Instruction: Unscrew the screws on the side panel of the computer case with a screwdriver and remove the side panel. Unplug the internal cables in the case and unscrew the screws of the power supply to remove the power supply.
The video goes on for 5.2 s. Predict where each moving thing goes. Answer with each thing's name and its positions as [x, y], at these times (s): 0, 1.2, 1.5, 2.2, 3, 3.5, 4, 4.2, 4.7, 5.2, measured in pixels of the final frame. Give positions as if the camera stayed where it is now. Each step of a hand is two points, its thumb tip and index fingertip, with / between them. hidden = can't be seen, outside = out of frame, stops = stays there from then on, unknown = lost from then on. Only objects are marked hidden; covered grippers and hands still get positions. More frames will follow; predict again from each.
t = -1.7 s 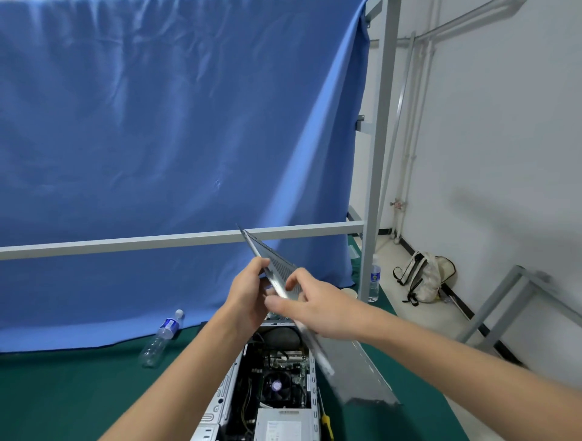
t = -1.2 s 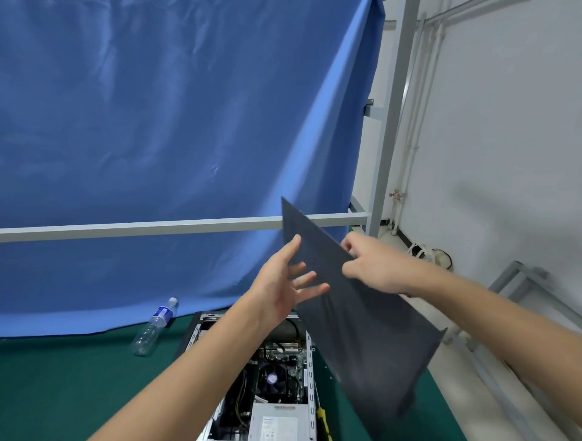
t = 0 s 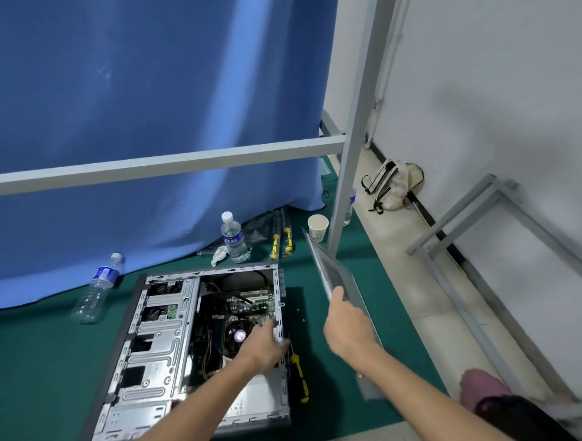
grey metal computer side panel: [348, 307] [381, 334] [371, 342] [362, 337] stops
left hand: [289, 336]/[277, 322] [267, 337]/[260, 327] [265, 340]/[259, 336] [264, 339]/[260, 351] [227, 351]/[232, 335] [172, 344]/[163, 322] [176, 339]/[164, 324] stops
right hand: [338, 316]/[335, 301] [340, 349]/[329, 346] [318, 356]/[315, 354] [303, 347]/[303, 349] [261, 319]/[276, 294] [269, 316]/[283, 292] stops

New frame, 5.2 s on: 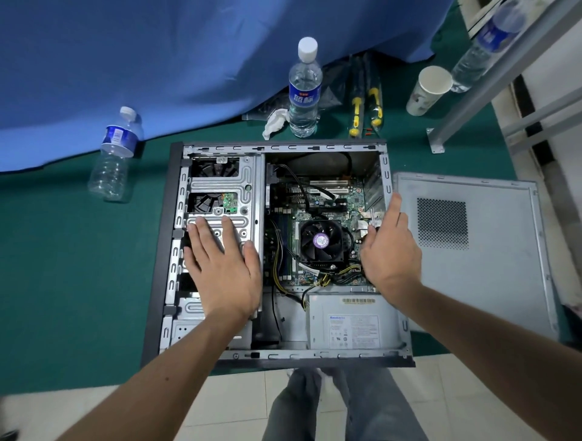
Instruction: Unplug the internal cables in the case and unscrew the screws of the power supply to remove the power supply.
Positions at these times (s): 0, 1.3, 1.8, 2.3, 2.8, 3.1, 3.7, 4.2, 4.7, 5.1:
left hand: [244, 242]/[220, 218] [307, 288]/[311, 282] [301, 266]/[275, 250] [317, 269]/[313, 255] [340, 282]/[331, 275] [339, 286]/[335, 283] [339, 290]/[339, 286] [317, 266]/[316, 263] [294, 261]/[280, 253] [336, 281]/[331, 285]

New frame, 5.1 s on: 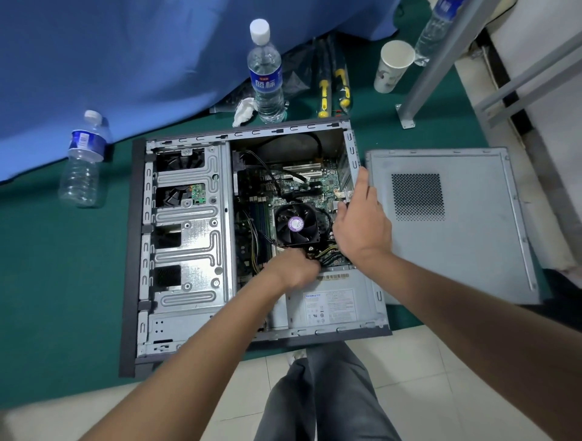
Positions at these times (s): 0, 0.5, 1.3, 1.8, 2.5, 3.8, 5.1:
left hand: [313, 262]/[310, 267] [313, 262]/[308, 272] [324, 244]/[324, 243] [320, 244]/[322, 249] [327, 246]/[318, 250] [320, 241]/[322, 251] [321, 245]/[321, 251]
right hand: [343, 201]/[363, 164] [346, 186]/[361, 168] [339, 146]/[354, 127] [340, 147]/[354, 127] [339, 152]/[352, 129] stops

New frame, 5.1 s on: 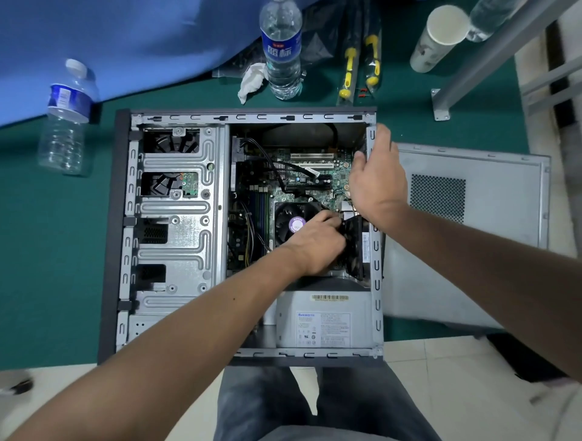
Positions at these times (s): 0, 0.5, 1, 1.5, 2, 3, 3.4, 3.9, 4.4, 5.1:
left hand: [323, 250]/[322, 256] [325, 249]/[324, 255] [324, 244]/[323, 247] [324, 248]/[324, 255] [335, 259]/[331, 252] [216, 183]/[215, 151] [218, 187]/[216, 154] [217, 183]/[215, 150] stops
right hand: [362, 149]/[379, 123] [363, 150]/[380, 123] [364, 151]/[380, 122] [365, 152]/[381, 122] [365, 154]/[380, 124] [364, 151]/[378, 125] [359, 148]/[385, 116] [348, 153]/[357, 122] [248, 219]/[253, 199] [243, 203]/[246, 196]

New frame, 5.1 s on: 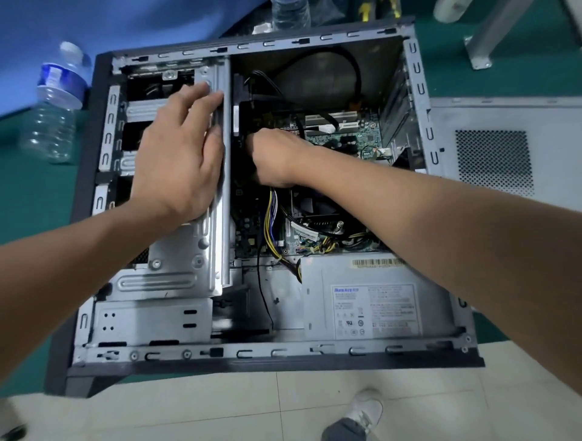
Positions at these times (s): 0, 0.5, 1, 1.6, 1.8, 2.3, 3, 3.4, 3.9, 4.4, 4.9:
right hand: [252, 174]/[255, 166] [248, 175]/[250, 161] [246, 171]/[251, 160] [249, 172]/[251, 164] [248, 169]/[248, 164] [250, 168]/[248, 164] [247, 174]/[250, 165] [247, 173]/[250, 164] [245, 177]/[253, 164] [246, 174]/[250, 163] [240, 176]/[247, 161]

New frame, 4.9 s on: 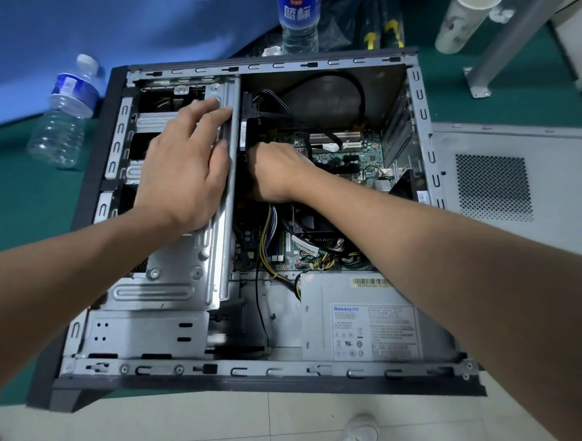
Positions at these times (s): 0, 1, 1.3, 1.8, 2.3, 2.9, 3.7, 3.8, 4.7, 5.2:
multicoloured motherboard power cable bundle: [268, 232] [269, 231] [269, 231] [271, 232] [271, 232] [275, 220] stops
yellow and black CPU power cable: [331, 262] [331, 262] [331, 262] [331, 262] [331, 262] [327, 262] [319, 260] [312, 255] [332, 228] [332, 228]
left hand: [220, 139]/[222, 106] [221, 139]/[223, 105] [221, 139]/[223, 106] [221, 139]/[224, 106] [223, 140]/[226, 108] [222, 139]/[226, 109] [221, 139]/[225, 113] [221, 140]/[225, 114] [251, 192]/[225, 135] [249, 196]/[227, 138]
right hand: [242, 189]/[250, 175] [241, 190]/[250, 172] [244, 189]/[249, 173] [240, 192]/[250, 178] [253, 186]/[266, 176] [337, 256]/[350, 241] [355, 234]/[337, 227] [354, 222]/[324, 206] [443, 268]/[439, 261] [429, 290]/[433, 293]

